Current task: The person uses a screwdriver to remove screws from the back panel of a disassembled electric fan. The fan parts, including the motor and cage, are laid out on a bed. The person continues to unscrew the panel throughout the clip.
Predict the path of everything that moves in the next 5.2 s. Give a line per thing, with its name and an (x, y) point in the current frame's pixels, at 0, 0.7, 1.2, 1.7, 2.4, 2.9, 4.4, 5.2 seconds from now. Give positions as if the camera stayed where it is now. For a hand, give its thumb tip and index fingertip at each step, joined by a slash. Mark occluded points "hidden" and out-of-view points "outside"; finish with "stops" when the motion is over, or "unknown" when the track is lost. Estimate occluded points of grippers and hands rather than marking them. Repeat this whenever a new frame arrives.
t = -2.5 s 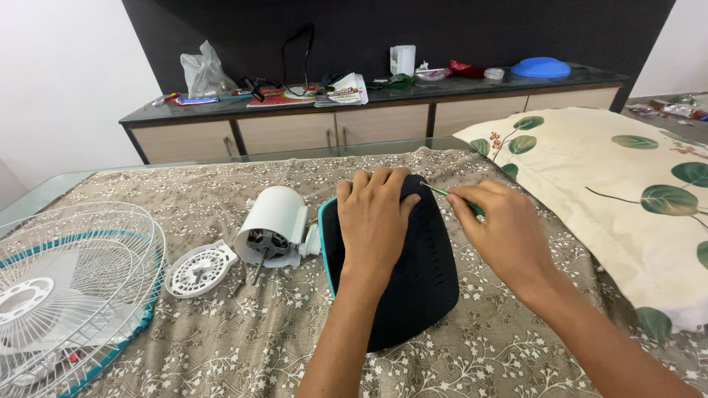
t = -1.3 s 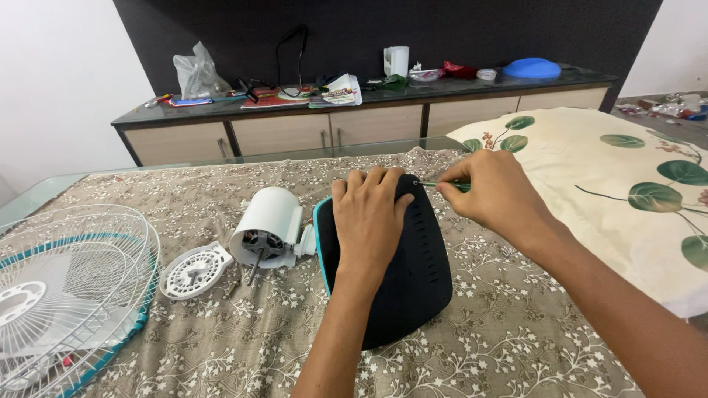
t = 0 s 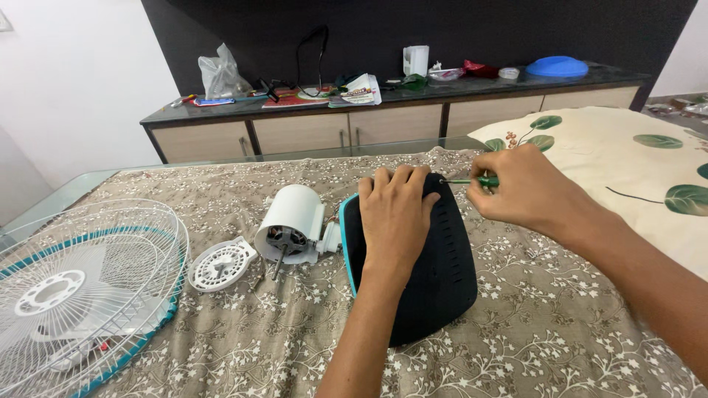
right hand: (476, 190)/(475, 180) (496, 189)/(472, 181) (472, 178)/(485, 179) (475, 191)/(473, 178) (479, 187)/(482, 182) (471, 191)/(470, 178) (478, 189)/(463, 178) (472, 190)/(472, 182)

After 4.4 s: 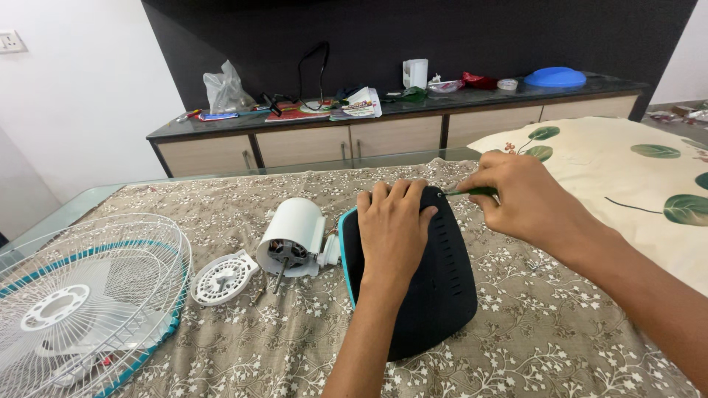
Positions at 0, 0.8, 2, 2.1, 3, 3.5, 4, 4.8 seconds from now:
right hand: (474, 200)/(459, 190) (467, 202)/(467, 193) (467, 199)/(469, 192) (468, 200)/(468, 189) (464, 200)/(476, 194) (474, 202)/(472, 193) (474, 199)/(480, 195) (480, 201)/(461, 192)

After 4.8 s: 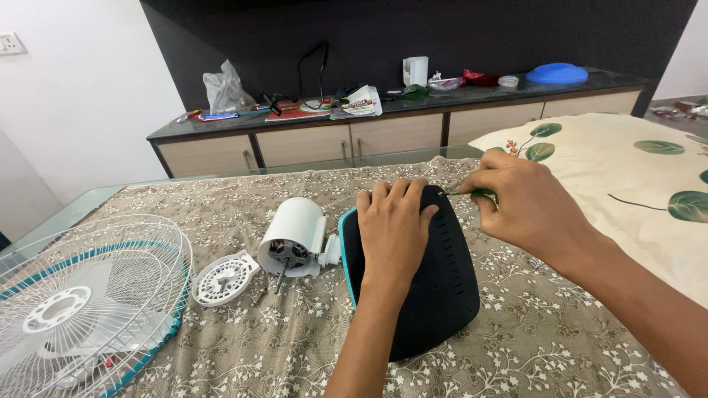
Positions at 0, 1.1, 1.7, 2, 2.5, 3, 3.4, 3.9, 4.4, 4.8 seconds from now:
right hand: (482, 200)/(462, 190) (479, 202)/(469, 190) (465, 197)/(467, 193) (470, 201)/(461, 194) (468, 191)/(481, 192) (469, 202)/(475, 195) (485, 201)/(470, 204) (465, 205)/(465, 183) (464, 205)/(466, 197) (484, 203)/(471, 200)

